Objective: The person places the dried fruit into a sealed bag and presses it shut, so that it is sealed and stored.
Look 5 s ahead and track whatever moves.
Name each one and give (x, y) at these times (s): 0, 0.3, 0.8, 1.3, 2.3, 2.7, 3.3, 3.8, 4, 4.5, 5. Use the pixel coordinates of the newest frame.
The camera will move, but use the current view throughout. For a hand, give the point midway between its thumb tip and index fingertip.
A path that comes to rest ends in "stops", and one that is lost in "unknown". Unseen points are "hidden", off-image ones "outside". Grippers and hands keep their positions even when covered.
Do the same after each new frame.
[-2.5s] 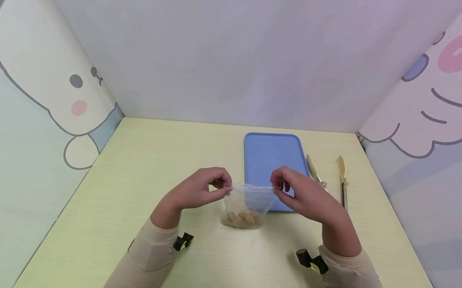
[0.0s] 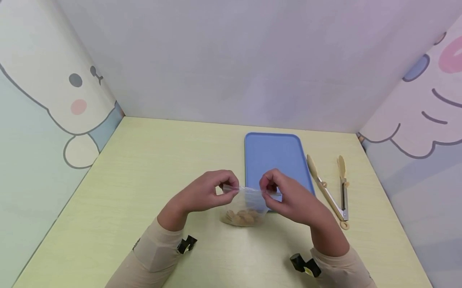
left hand: (235, 195) (235, 196) (237, 197) (238, 198) (241, 199) (242, 199) (244, 199) (245, 199) (244, 199) (240, 197) (235, 195)
right hand: (266, 193) (265, 193) (263, 194) (262, 195) (260, 196) (257, 196) (257, 196) (256, 195) (257, 196) (263, 194) (269, 193)

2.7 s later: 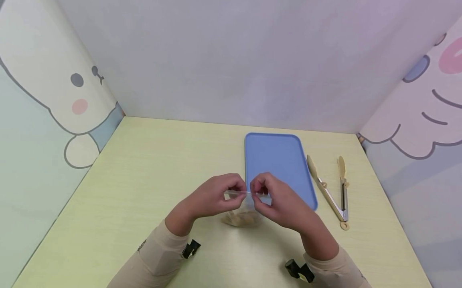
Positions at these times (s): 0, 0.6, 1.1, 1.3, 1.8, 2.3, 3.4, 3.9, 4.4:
left hand: (242, 199) (244, 199) (245, 199) (244, 199) (240, 196) (235, 194) (220, 186) (218, 184) unknown
right hand: (257, 195) (257, 195) (256, 195) (257, 196) (263, 194) (269, 193) (277, 188) (276, 185) unknown

